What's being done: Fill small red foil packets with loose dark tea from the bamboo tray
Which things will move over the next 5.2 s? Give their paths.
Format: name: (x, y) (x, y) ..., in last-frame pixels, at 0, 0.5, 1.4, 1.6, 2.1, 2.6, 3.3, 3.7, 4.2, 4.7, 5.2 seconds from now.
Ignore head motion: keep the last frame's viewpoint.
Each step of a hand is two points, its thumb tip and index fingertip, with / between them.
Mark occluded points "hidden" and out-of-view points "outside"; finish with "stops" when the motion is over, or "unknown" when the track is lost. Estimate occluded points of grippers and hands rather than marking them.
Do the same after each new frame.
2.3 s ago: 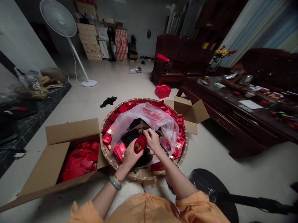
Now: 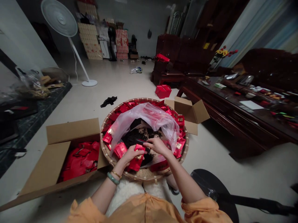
red foil packet with gold label: (137, 158) (138, 157) (137, 159) (137, 158) (137, 158) (138, 157) (141, 155) (143, 158) (169, 108) hidden hidden
black handheld heat sealer: (146, 144) (146, 144) (145, 144) (145, 144) (145, 144) (146, 143) (153, 148) (157, 149) (161, 150) stops
left hand: (145, 151)/(144, 149) (136, 140)/(145, 149) (141, 138)/(143, 141) (140, 138)/(143, 141) (141, 138)/(143, 141) (146, 147)/(146, 144) (143, 140)/(143, 143) (143, 141)/(144, 145) (134, 137)/(136, 136) (121, 152)/(121, 146) (125, 149)/(124, 146)
right hand: (144, 143)/(145, 146) (145, 142)/(147, 146) (142, 142)/(145, 144) (142, 142)/(145, 144) (142, 142)/(146, 144) (146, 140)/(149, 146) (149, 140)/(149, 141) (146, 142)/(147, 144) (169, 116)/(172, 116) (133, 154)/(131, 153) (131, 157)/(128, 153)

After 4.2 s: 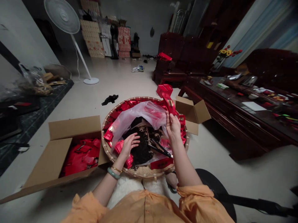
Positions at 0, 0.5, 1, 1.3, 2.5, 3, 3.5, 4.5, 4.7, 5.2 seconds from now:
red foil packet with gold label: hidden (126, 154) (127, 155) (128, 154) (128, 156) (126, 153) (127, 155) (130, 156) (130, 156) (142, 133)
left hand: (135, 135)/(137, 134) (122, 149)/(122, 144) (126, 147)/(125, 144) (129, 147)/(130, 145) (129, 145)/(127, 149) (124, 142)/(122, 145) (126, 139)/(128, 140) (132, 138)/(133, 139) (132, 137)/(134, 139) (136, 132)/(138, 132)
right hand: (170, 115)/(173, 115) (134, 152)/(131, 150) (131, 155)/(128, 151) (132, 151)/(130, 145) (134, 151)/(130, 145) (133, 152)/(131, 142) (132, 150)/(129, 140) (135, 149)/(135, 153) (136, 148)/(136, 148) (144, 136)/(143, 137)

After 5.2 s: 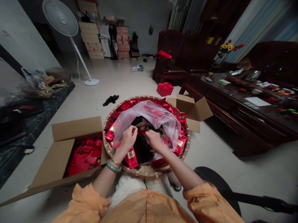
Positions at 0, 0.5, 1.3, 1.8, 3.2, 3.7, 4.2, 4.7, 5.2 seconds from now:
red foil packet with gold label: (142, 132) (145, 136) (141, 146) (143, 149) (131, 144) stops
left hand: (136, 132)/(138, 132) (133, 149)/(132, 148) (131, 138)/(132, 136) (140, 154)/(147, 144) (133, 147)/(133, 138) (135, 147)/(132, 139) (129, 144)/(130, 139) (130, 142)/(130, 141) (128, 142)/(129, 142)
right hand: (145, 135)/(144, 136) (151, 138)/(148, 139) (150, 144)/(144, 144) (148, 140)/(140, 146) (152, 145)/(150, 144) (135, 142)/(137, 132) (135, 142)/(136, 138) (150, 133)/(148, 135) (147, 129)/(143, 129)

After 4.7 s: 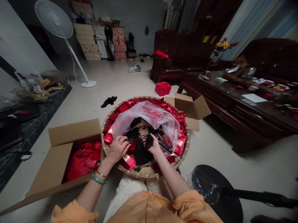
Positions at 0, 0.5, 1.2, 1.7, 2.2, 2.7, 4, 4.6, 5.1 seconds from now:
red foil packet with gold label: (131, 147) (130, 146) (129, 150) (131, 152) (136, 147) (137, 146) (138, 145) (138, 146) (140, 146)
handful of loose dark tea: (149, 142) (144, 139) hidden hidden (145, 134) (146, 135) (143, 136) hidden hidden
left hand: (129, 144)/(129, 144) (127, 144)/(128, 144) (126, 144)/(128, 142) (127, 147)/(131, 146) (131, 149)/(138, 146) (136, 149)/(139, 149) (138, 146)/(141, 145) stops
right hand: (150, 134)/(147, 136) (146, 130)/(142, 130) (140, 142)/(140, 135) (139, 147)/(137, 135) (148, 130)/(144, 131) (151, 130)/(146, 129) (147, 129)/(139, 131) (141, 134)/(137, 136) (146, 155)/(144, 145)

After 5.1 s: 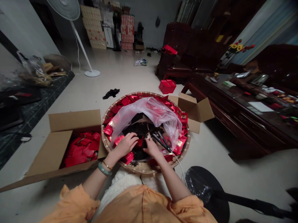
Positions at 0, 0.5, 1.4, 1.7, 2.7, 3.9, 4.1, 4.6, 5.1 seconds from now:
left hand: (136, 142)/(140, 140) (136, 142)/(139, 142) (137, 144)/(139, 144) (137, 144)/(139, 144) (137, 148)/(139, 136) (143, 146)/(142, 141) (144, 147)/(143, 141) (144, 148)/(144, 141) (146, 146)/(143, 141)
right hand: (144, 151)/(143, 141) (148, 142)/(148, 140) (142, 138)/(139, 136) (143, 139)/(140, 136) (142, 144)/(141, 145) (140, 134)/(142, 138) (141, 136)/(144, 141) (142, 137)/(143, 138) (143, 135)/(143, 135)

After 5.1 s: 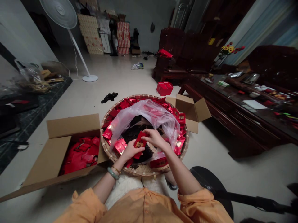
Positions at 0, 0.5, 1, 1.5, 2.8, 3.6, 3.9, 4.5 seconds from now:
red foil packet with gold label: (141, 143) (142, 148) (141, 151) (139, 154) (140, 150) (142, 148) (142, 147) (139, 147)
left hand: (145, 148)/(142, 143) (148, 149)/(144, 145) (141, 141)/(141, 147) (143, 142)/(143, 146) (143, 156)/(143, 148) (142, 155)/(141, 137) (142, 155)/(141, 138) (138, 152)/(138, 138)
right hand: (142, 137)/(142, 137) (139, 131)/(146, 135) (139, 131)/(145, 137) (137, 133)/(142, 140) (147, 152)/(142, 152) (146, 148)/(144, 147) (146, 149)/(144, 149) (150, 142)/(148, 142)

